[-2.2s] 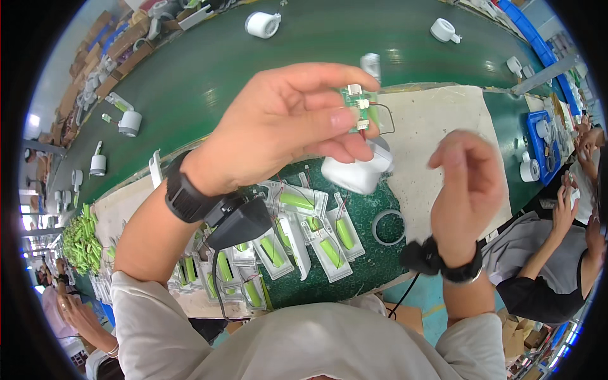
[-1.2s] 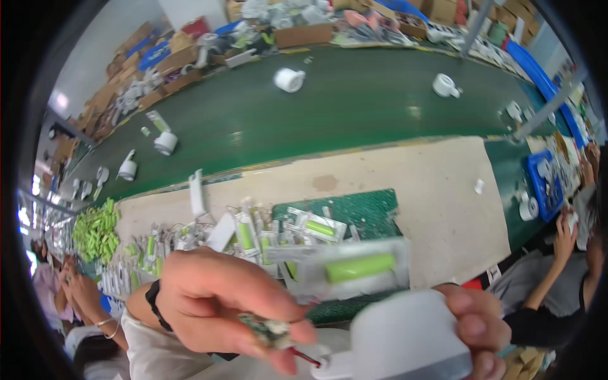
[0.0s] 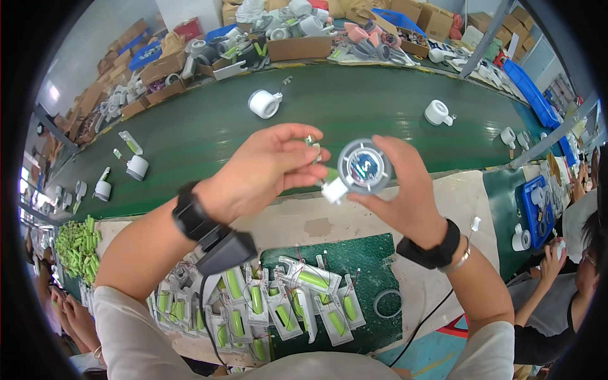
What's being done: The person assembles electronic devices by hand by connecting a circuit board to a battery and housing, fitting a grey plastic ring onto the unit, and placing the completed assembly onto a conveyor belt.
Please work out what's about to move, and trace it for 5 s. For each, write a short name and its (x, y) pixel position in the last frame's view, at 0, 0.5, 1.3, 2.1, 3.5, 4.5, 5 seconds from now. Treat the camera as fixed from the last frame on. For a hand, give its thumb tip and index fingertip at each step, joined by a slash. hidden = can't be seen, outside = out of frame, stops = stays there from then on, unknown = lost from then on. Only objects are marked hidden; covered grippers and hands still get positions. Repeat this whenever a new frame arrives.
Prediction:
white fan head with grey ring and wired circuit board: (363, 167) (350, 137) (258, 142) stops
white fan head with grey ring and wired circuit board: (264, 104) (264, 104) (284, 190) (340, 237) (349, 251) (369, 267) (358, 325)
white holder with green battery: (330, 176) (228, 137) stops
white holder with green battery: (310, 276) (310, 276) (310, 276) (358, 260) (375, 243) (385, 233) (396, 286)
left hand: (312, 149)/(319, 135) (266, 90)/(262, 84) (326, 123)/(324, 140) (356, 203)/(354, 202) (368, 225)/(369, 220) (368, 236)/(376, 210) (347, 348)/(370, 281)
right hand: (357, 193)/(375, 140) (343, 150)/(358, 123) (352, 259)/(355, 253) (398, 237)/(394, 235) (382, 229)/(383, 225) (419, 235)/(425, 220) (373, 313)/(342, 271)

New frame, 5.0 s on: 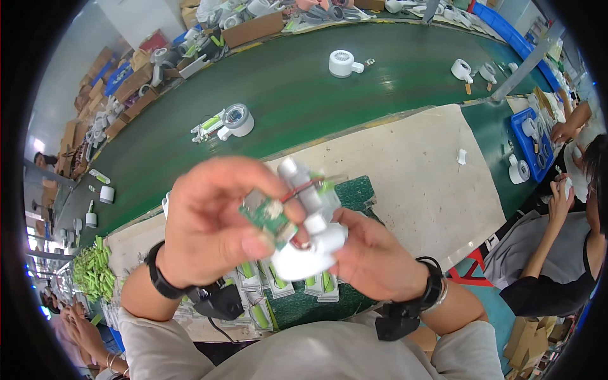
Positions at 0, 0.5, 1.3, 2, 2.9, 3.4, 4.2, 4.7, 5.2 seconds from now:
white fan head with grey ring and wired circuit board: (306, 252) (426, 330) (352, 343) (277, 90) (241, 113) stops
white fan head with grey ring and wired circuit board: (342, 64) (342, 64) (342, 64) (342, 64) (342, 64) (342, 64) (307, 148) (316, 163) (320, 162)
white holder with green battery: (309, 188) (249, 246) (339, 280) (245, 96) (228, 100) stops
white holder with green battery: (349, 222) (349, 222) (349, 222) (349, 222) (333, 211) (343, 222) (348, 167) (348, 180) (352, 183)
left hand: (262, 258)/(276, 183) (265, 333)/(270, 273) (282, 327)/(314, 257) (250, 84)/(248, 80) (306, 210)/(310, 206) (319, 75)/(318, 72) (325, 126)/(327, 123) (333, 135)/(337, 137) (333, 146)/(332, 141)
right hand: (333, 244)/(305, 210) outside (428, 241)/(465, 203) (286, 104)/(299, 72) (321, 222)/(321, 212) (342, 195)/(340, 188) (345, 135)/(344, 138) (344, 140)/(343, 145) (347, 143)/(348, 145)

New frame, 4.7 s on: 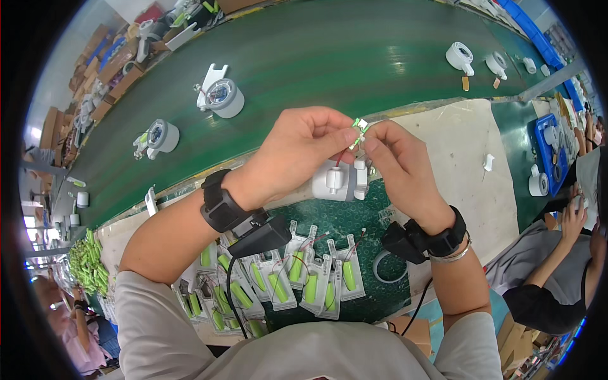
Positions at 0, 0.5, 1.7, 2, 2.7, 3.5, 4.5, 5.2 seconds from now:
white fan head with grey ring and wired circuit board: (333, 180) (338, 181) (357, 180) (402, 215) outside (383, 244) (282, 74) (282, 74)
white fan head with grey ring and wired circuit board: (459, 56) (459, 56) (459, 56) (459, 56) (459, 56) (459, 56) (459, 56) (341, 145)
white holder with green battery: (361, 178) (367, 183) (373, 119) (352, 140) (241, 303) (308, 155) (274, 55) (246, 105)
left hand: (355, 133)/(358, 133) (353, 147)/(352, 139) (307, 98)/(340, 74) (255, 162)/(284, 104) (156, 364)/(150, 314) (187, 220)/(215, 136) (253, 70)/(254, 66) (360, 108)/(357, 94)
right hand: (369, 141)/(365, 145) (373, 146)/(372, 147) (378, 189)/(349, 153) (367, 254)/(413, 157) outside (339, 291)/(424, 171) (377, 75)/(374, 62) (361, 118)/(364, 110)

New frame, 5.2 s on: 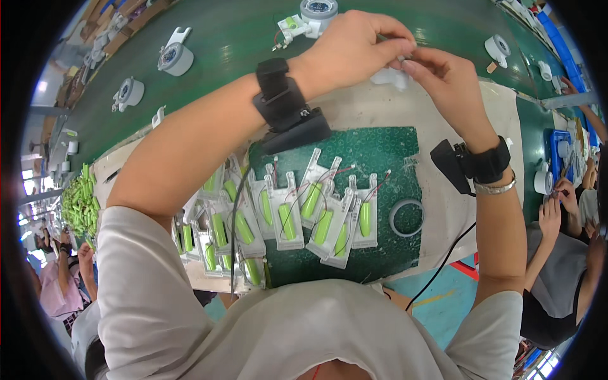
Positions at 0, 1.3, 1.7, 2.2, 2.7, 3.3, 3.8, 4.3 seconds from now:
white fan head with grey ring and wired circuit board: (389, 76) (363, 139) (360, 139) (362, 143) (378, 151) (389, 155) (383, 154) (404, 139)
white holder with green battery: (366, 217) (388, 149) (383, 144) (386, 150) (384, 157) (386, 167) (392, 165) (444, 100)
left hand: (409, 51)/(405, 41) (389, 107)/(395, 95) (381, 111)/(392, 98) (379, 116)/(390, 105) (386, 125)/(397, 114) (387, 135)/(399, 126) (373, 136)/(398, 119) (393, 71)/(407, 41)
right hand: (406, 63)/(407, 58) (408, 135)/(396, 131) (395, 128)/(392, 125) (395, 132)/(395, 130) (394, 144)/(392, 142) (403, 150)/(395, 143) (398, 144)/(398, 139) (423, 151)/(393, 122)

